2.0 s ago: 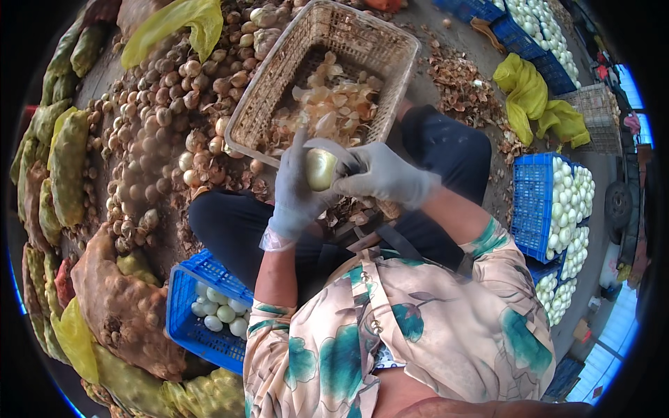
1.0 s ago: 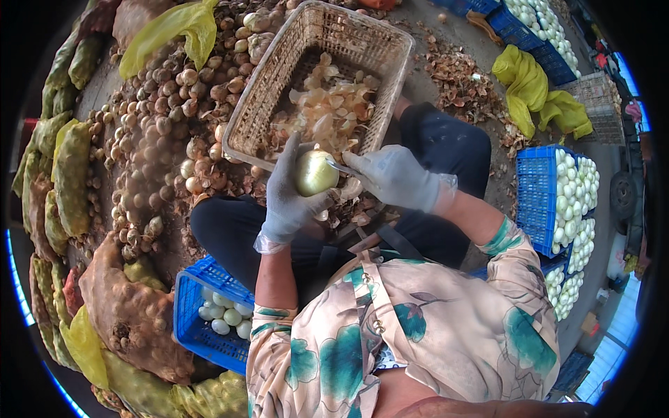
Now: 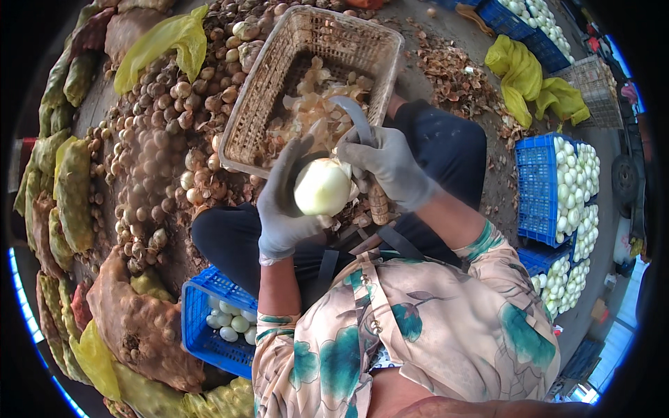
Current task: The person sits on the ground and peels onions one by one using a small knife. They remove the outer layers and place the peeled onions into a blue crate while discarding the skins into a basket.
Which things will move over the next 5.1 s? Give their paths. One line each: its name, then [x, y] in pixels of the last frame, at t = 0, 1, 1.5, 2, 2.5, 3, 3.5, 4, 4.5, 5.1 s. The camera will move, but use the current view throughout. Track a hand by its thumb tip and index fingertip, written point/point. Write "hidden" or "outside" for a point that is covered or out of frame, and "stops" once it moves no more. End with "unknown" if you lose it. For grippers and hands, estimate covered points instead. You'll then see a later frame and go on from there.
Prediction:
small curved knife: [367, 141] [316, 174] [319, 163] [364, 174] [360, 164] [349, 164] [341, 158] [321, 170] [349, 176] [344, 176]
onion: [322, 187] [292, 167] [296, 168] [305, 167] [305, 170] [290, 173] [297, 177] [301, 179] [315, 181] [301, 169]
left hand: [337, 221]/[296, 139] [276, 165]/[290, 149] [289, 167]/[286, 151] [298, 177]/[299, 145] [286, 164]/[302, 148] [255, 168]/[281, 145] [265, 167]/[292, 146] [275, 165]/[296, 149] [309, 171]/[308, 148] [311, 176]/[288, 150]
right hand: [340, 150]/[340, 154] [327, 182]/[320, 153] [326, 171]/[323, 146] [337, 146]/[336, 157] [337, 126]/[329, 130] [319, 166]/[327, 164] [326, 169]/[333, 165] [309, 187]/[309, 154] [328, 149]/[325, 166] [329, 167]/[324, 168]

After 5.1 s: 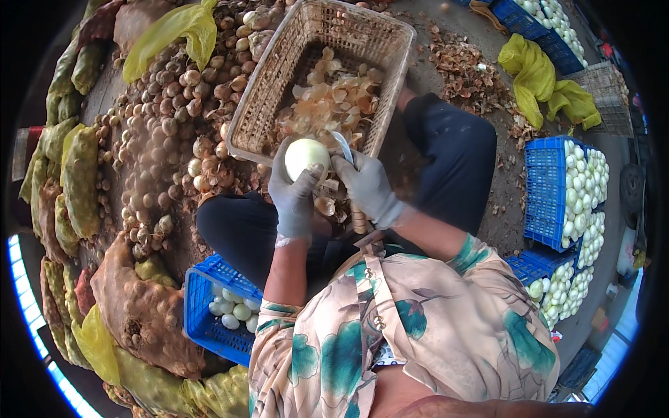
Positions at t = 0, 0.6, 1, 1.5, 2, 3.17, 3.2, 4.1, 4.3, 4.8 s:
small curved knife: [350, 167] [343, 159] [359, 136] [352, 165] [329, 156] [327, 165] [332, 160] [347, 106] [347, 98] [374, 142]
onion: [306, 160] [306, 165] [312, 173] [315, 165] [286, 159] [296, 164] [300, 164] [331, 180] [328, 181] [226, 327]
left hand: [316, 166]/[294, 140] [328, 180]/[289, 134] [316, 193]/[304, 138] [282, 152]/[297, 147] [248, 154]/[291, 143] [261, 154]/[309, 146] [264, 153]/[313, 147] [294, 183]/[338, 155] [322, 193]/[333, 154] [214, 323]/[216, 327]
right hand: [335, 158]/[330, 159] [350, 169]/[346, 155] [347, 151]/[337, 146] [333, 151]/[333, 167] [335, 169]/[331, 148] [339, 171]/[331, 137] [338, 169]/[331, 136] [345, 119]/[353, 116] [347, 108]/[360, 105] [355, 129]/[353, 138]

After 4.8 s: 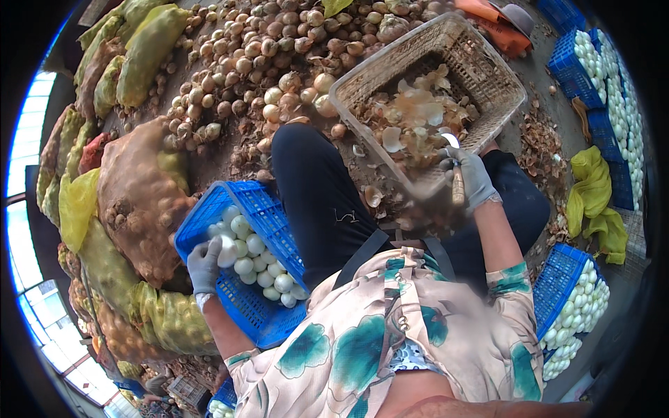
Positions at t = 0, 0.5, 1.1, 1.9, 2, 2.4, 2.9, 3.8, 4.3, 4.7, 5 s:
small curved knife: [457, 167] [449, 169] [426, 187] [398, 154] [397, 155] [391, 153] [386, 147] [384, 141] [434, 133] [428, 139] [445, 138]
onion: [326, 106] [326, 106] [311, 106] [375, 147] [376, 149] [375, 148] [374, 150] [374, 150] [375, 131] [396, 143] [397, 126]
left hand: [216, 241]/[214, 246] [323, 120]/[319, 105] [321, 111]/[312, 104] [387, 157]/[370, 138] [389, 163]/[373, 140] [389, 162]/[371, 138] [384, 162]/[366, 137] [380, 158]/[366, 136] [369, 138]/[365, 114] [395, 158]/[382, 118] [390, 140]/[382, 104]
right hand: [448, 147]/[442, 154] [447, 155]/[434, 158] [412, 185]/[409, 182] [403, 167]/[406, 149] [397, 167]/[402, 147] [396, 171]/[402, 146] [394, 167]/[399, 143] [391, 160]/[392, 159] [418, 136]/[415, 143] [414, 122]/[406, 136] [432, 130]/[426, 136]

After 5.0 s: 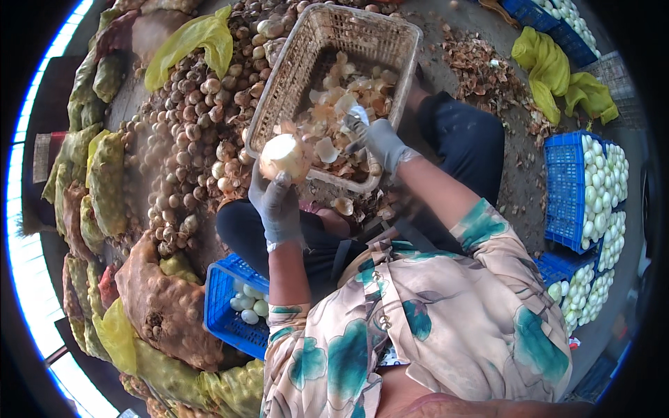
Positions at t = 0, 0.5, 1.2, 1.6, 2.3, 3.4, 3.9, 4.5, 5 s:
small curved knife: [361, 123] [352, 128] [360, 203] [330, 176] [327, 172] [356, 135] [352, 137] [366, 125] [331, 163]
onion: [284, 159] [325, 167] [315, 185] [316, 184] [316, 185] [314, 166] [318, 166] [301, 165] [309, 170]
left hand: [282, 176]/[273, 143] [311, 179]/[320, 162] [304, 179]/[310, 176] [307, 180]/[312, 175] [304, 181]/[311, 176] [278, 162]/[300, 146] [329, 175]/[312, 148] [290, 177]/[299, 149] [312, 177]/[300, 151]
right hand: [342, 126]/[345, 132] [335, 139]/[340, 144] [359, 222]/[359, 214] [343, 195]/[345, 173] [344, 188]/[345, 159] [341, 143]/[338, 152] [343, 146]/[345, 157] [364, 144]/[374, 149] [344, 176]/[350, 170]

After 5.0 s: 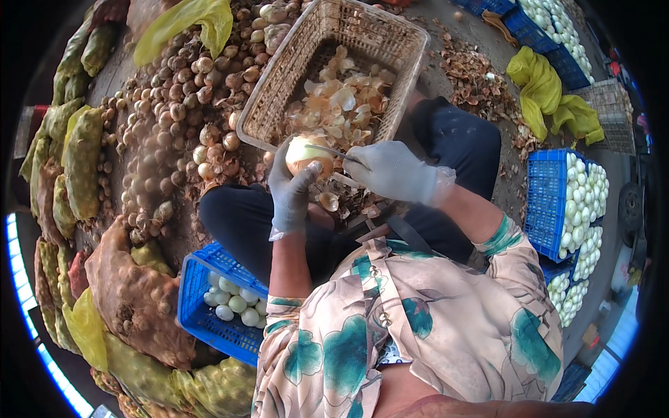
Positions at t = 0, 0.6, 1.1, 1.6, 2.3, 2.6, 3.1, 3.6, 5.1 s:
small curved knife: [334, 153] [335, 174] [327, 153] [350, 139] [346, 141] [353, 138] [356, 123] [369, 115] [393, 115]
onion: [309, 158] [294, 150] [302, 151] [314, 150] [321, 151] [331, 158] [328, 157] [340, 156] [341, 144]
left hand: [315, 165]/[300, 137] [274, 153]/[289, 137] [285, 150]/[298, 137] [303, 151]/[310, 137] [328, 152]/[304, 129] [344, 164]/[316, 132] [342, 159]/[323, 140] [353, 164]/[326, 131] [316, 161]/[318, 141]
right hand: [348, 167]/[353, 162] [347, 174]/[353, 168] [346, 166]/[347, 147] [351, 152]/[356, 163] [342, 148]/[340, 150] [340, 133]/[336, 151] [340, 135]/[338, 139] [349, 127]/[347, 130] [369, 120]/[371, 123]

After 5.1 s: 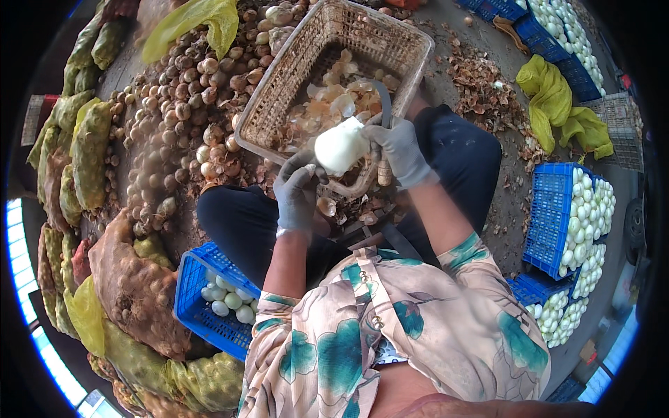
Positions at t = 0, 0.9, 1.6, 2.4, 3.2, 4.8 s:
small curved knife: [386, 125] [402, 133] [345, 140] [375, 136] [347, 151] [305, 173]
onion: [334, 153] [314, 169] [314, 169] [209, 307] hidden hidden
left hand: [307, 169]/[313, 149] [292, 174]/[318, 146] [311, 167]/[306, 147] [197, 316]/[201, 310] [246, 154]/[237, 145] [300, 181]/[281, 171]
right hand: [361, 130]/[364, 133] [394, 106]/[398, 117] [328, 161]/[334, 154] [369, 122]/[359, 127] [336, 156]/[340, 161] [319, 190]/[318, 177]

